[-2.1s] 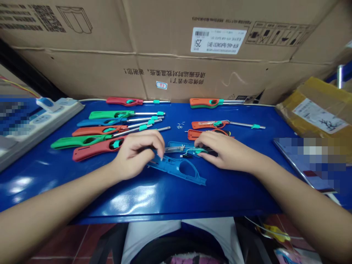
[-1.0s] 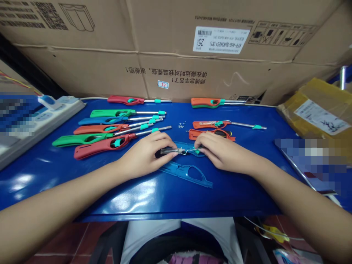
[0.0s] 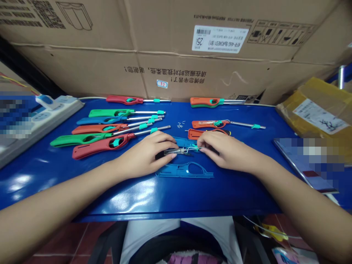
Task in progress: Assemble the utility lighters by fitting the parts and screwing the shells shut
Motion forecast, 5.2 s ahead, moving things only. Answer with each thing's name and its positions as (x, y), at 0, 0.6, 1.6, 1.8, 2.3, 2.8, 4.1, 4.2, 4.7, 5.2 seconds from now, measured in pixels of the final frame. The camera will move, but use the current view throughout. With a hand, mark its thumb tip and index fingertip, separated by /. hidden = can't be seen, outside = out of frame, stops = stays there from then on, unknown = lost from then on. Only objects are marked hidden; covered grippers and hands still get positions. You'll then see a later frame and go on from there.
blue lighter shell half: (184, 171) (184, 171) (184, 171) (183, 168) (180, 161) (181, 160) (183, 159) stops
dark translucent gas tank: (169, 152) (169, 153) (172, 153) (172, 152) (171, 152) (165, 150) (163, 162) stops
metal nozzle tube with wires: hidden (212, 154) (226, 150) (222, 152) (220, 156) (219, 159) (221, 161) (221, 160) (219, 159) (219, 158)
small black piezo igniter: (186, 154) (183, 159) (183, 158) (182, 156) (185, 178) (178, 172) hidden hidden hidden hidden
teal plastic trigger: (195, 147) (198, 147) (202, 150) stops
left hand: (176, 157)/(181, 151) (175, 156)/(178, 153) (176, 177)/(174, 164) (175, 177)/(172, 166) (175, 171)/(170, 158) (173, 152)/(173, 151) (169, 167)/(174, 161) (169, 166)/(174, 160) (171, 166)/(174, 157) (172, 166)/(172, 161)
right hand: (202, 150)/(200, 150) (200, 149)/(199, 146) (214, 152)/(216, 152) (218, 155)/(217, 155) (211, 159)/(212, 159) (207, 161)/(210, 161) (214, 164)/(217, 163) (215, 163)/(216, 162) (213, 159)/(215, 165) (210, 157)/(215, 160)

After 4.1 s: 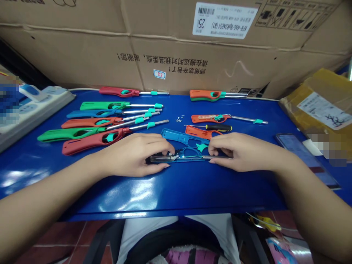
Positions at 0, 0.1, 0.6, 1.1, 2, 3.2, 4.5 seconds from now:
dark translucent gas tank: (161, 158) (162, 158) (163, 158) (162, 158) (162, 156) (167, 163) (170, 161)
small black piezo igniter: hidden hidden hidden hidden (178, 155) (188, 149) (187, 155)
left hand: (167, 164)/(172, 157) (167, 163)/(172, 156) (168, 163)/(172, 153) (170, 163)/(170, 157) (174, 155)/(175, 154) (175, 167)/(172, 163) (176, 165)/(176, 161)
right hand: (214, 160)/(217, 159) (214, 159)/(216, 158) (213, 155)/(214, 161) (210, 153)/(215, 157) (212, 144)/(204, 141) (193, 151)/(195, 152) (194, 155)/(192, 154)

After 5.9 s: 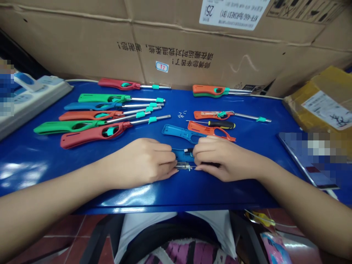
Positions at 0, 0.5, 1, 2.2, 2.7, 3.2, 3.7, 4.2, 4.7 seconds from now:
dark translucent gas tank: (178, 166) (170, 139) (176, 143) stops
metal nozzle tube with wires: hidden hidden hidden (224, 158) (216, 163) stops
small black piezo igniter: (189, 150) (190, 147) (190, 147) (182, 151) stops
teal plastic trigger: hidden hidden hidden (211, 145) (210, 146) (197, 148) (192, 151) (191, 152) (203, 146)
left hand: (178, 169)/(167, 168) (170, 144)/(169, 141) (177, 161)/(182, 146) (174, 154)/(180, 149) (176, 155)/(179, 151) (179, 153)/(183, 151) (179, 154)/(183, 152) (177, 156)/(180, 152) (179, 153)/(180, 152)
right hand: (198, 168)/(202, 172) (200, 163)/(200, 159) (211, 153)/(209, 153) (218, 159)/(222, 161) (218, 148)/(221, 148) (207, 144)/(205, 148) (201, 148)/(201, 151) (199, 158)/(192, 153) (199, 148)/(198, 148)

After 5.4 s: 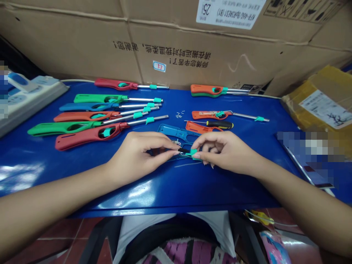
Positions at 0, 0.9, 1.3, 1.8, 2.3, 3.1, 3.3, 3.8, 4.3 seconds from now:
metal nozzle tube with wires: (214, 164) (214, 164) (214, 164) (214, 164) (214, 164) (214, 164) (215, 162) (219, 149) (218, 151)
small black piezo igniter: (184, 150) (185, 156) (184, 153) (184, 153) (182, 157) (180, 152) (179, 150) stops
teal plastic trigger: (193, 153) (191, 159) (192, 158) (192, 156) (191, 159) (187, 153) (185, 151) stops
left hand: (177, 153)/(180, 151) (179, 162)/(185, 164) (180, 158)/(188, 152) (180, 159)/(187, 157) (182, 161)/(187, 155) (178, 156)/(185, 152) (177, 155)/(184, 148) (177, 151)/(182, 145) (178, 152)/(184, 147)
right hand: (192, 156)/(193, 153) (189, 159)/(189, 157) (188, 161)/(190, 148) (188, 158)/(193, 148) (187, 160)/(192, 150) (198, 146)/(200, 140) (214, 165)/(216, 158) (215, 151)/(216, 150) (213, 154)/(217, 155)

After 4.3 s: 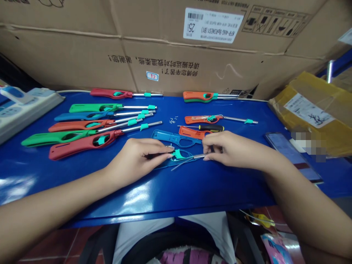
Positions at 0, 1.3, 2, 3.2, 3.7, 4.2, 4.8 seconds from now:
metal nozzle tube with wires: (209, 154) (206, 154) (197, 156) (196, 158) hidden hidden (194, 157)
right hand: (205, 157)/(209, 158) (194, 156)/(195, 153) (189, 163)/(188, 159) (188, 162)/(185, 161) (188, 162)/(186, 163) (186, 162)/(190, 166) (186, 163)/(187, 159)

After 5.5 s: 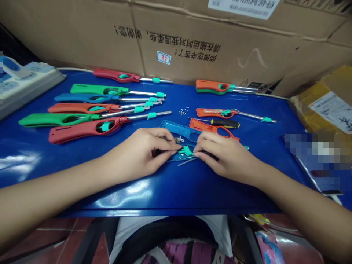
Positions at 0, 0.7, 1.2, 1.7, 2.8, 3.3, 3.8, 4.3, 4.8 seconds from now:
left hand: (178, 152)/(187, 153) (174, 156)/(176, 156) (175, 153)/(179, 151) (175, 155)/(177, 154) (174, 163)/(178, 157) (172, 161)/(191, 151) (173, 161)/(190, 150) (170, 163)/(189, 150) (169, 164)/(189, 149)
right hand: (197, 154)/(196, 157) (197, 155)/(194, 156) (199, 153)/(197, 156) (197, 155)/(196, 157) (196, 157)/(199, 162) (199, 157)/(201, 157) (204, 159)/(201, 158) (205, 158)/(202, 158) (206, 159)/(204, 161)

